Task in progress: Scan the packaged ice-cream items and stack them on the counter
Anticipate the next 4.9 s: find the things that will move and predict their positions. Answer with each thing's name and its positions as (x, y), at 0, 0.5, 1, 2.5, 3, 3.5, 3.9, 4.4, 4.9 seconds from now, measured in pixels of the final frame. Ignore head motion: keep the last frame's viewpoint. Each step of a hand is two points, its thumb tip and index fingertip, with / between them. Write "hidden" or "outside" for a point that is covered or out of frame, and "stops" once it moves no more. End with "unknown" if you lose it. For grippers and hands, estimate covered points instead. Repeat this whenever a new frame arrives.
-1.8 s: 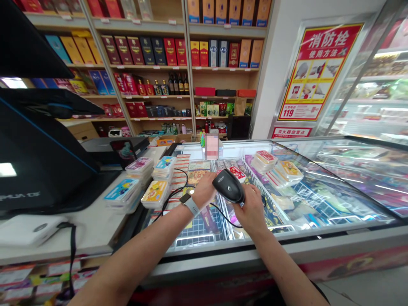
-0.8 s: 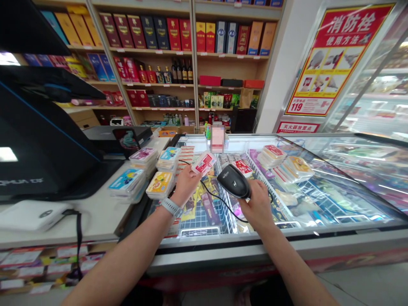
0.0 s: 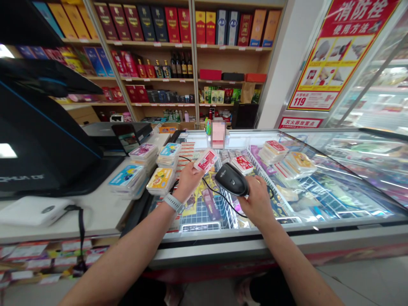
red-label ice-cream box: (205, 162) (205, 160) (165, 163) (158, 177) stops
red-label ice-cream box: (244, 163) (244, 163) (244, 163) (244, 163) (230, 164) (216, 165) (210, 162) (206, 158) (203, 156)
left hand: (206, 172)/(203, 167) (206, 170)/(204, 166) (169, 165)/(167, 161) unknown

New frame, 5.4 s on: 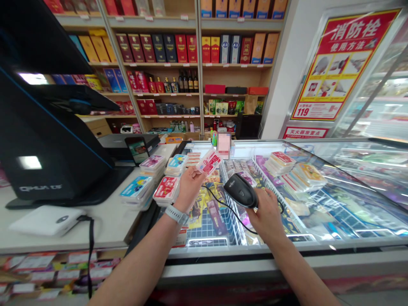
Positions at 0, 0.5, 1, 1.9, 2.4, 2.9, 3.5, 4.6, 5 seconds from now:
red-label ice-cream box: (209, 162) (147, 172) (134, 182) stops
purple-label ice-cream box: (247, 178) (247, 178) (247, 178) (247, 178) (237, 175) (228, 173) (214, 163) (217, 173) (217, 172)
left hand: (209, 173)/(206, 169) (135, 182)/(139, 172) (122, 193)/(129, 183) (234, 199)/(236, 186) unknown

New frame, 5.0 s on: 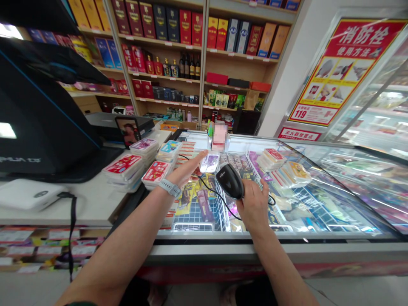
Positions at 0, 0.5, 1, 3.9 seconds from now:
black handheld barcode scanner: (230, 181) (234, 179) (234, 180) (241, 180)
purple-label ice-cream box: (210, 162) (212, 155) (164, 165) (157, 169)
red-label ice-cream box: (273, 156) (273, 156) (273, 156) (242, 154)
left hand: (203, 153)/(206, 161) (206, 149)/(210, 156) (161, 170)/(163, 159) (245, 170)/(236, 154)
right hand: (241, 193)/(238, 184) (242, 192)/(242, 183) (241, 192)/(241, 183) (250, 193)/(249, 183)

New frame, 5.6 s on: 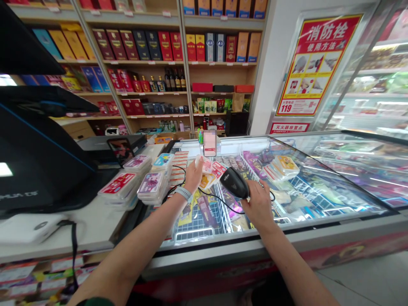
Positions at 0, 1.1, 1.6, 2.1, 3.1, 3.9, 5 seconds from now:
black handheld barcode scanner: (234, 183) (229, 187) (228, 188) (229, 187) (231, 185) stops
red-label ice-cream box: (206, 166) (201, 168) (201, 168) (200, 166) (122, 178) (119, 180) (119, 180)
yellow-label ice-cream box: (206, 181) (206, 181) (206, 181) (206, 181) (206, 181) (212, 175) (204, 170)
left hand: (202, 159)/(204, 167) (205, 176)/(200, 172) (206, 176)/(200, 172) (204, 174)/(198, 171) (106, 196)/(120, 177) (216, 183)/(214, 171) (213, 182)/(207, 159)
right hand: (243, 194)/(242, 183) (238, 198)/(235, 188) (238, 199)/(234, 188) (239, 198)/(235, 187) (239, 196)/(238, 187) stops

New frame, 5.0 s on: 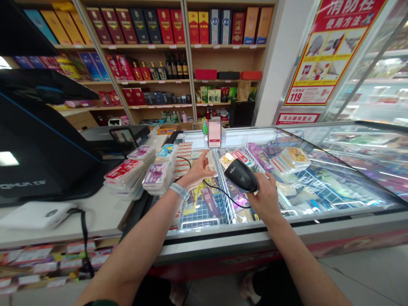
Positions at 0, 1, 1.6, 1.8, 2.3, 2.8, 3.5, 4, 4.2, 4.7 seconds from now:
black handheld barcode scanner: (241, 175) (236, 180) (236, 180) (236, 180) (240, 177) (240, 178) (243, 175) (250, 170) stops
yellow-label ice-cream box: (210, 162) (214, 165) (214, 163) (213, 163) (203, 149) (154, 154) (154, 170) (146, 173) stops
left hand: (219, 174)/(213, 149) (213, 182)/(213, 148) (213, 180)/(212, 147) (212, 180)/(212, 146) (212, 162)/(201, 137) (156, 170)/(158, 136) (153, 187)/(165, 157) (233, 172)/(227, 154) (237, 169)/(228, 153) (226, 163)/(222, 164)
right hand: (249, 188)/(247, 178) (245, 191)/(243, 181) (246, 191)/(243, 181) (246, 191)/(243, 180) (248, 188)/(247, 178) (248, 189)/(247, 179) (250, 188)/(250, 178) (256, 183)/(257, 174) stops

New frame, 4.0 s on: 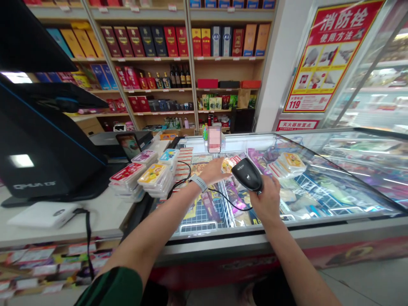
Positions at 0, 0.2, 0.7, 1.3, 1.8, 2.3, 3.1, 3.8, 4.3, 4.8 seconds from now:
yellow-label ice-cream box: (227, 166) (229, 163) (221, 163) (215, 157) (211, 153) (214, 154) (182, 140) (140, 155) stops
left hand: (231, 176)/(225, 159) (236, 173)/(227, 158) (225, 167)/(221, 168) unknown

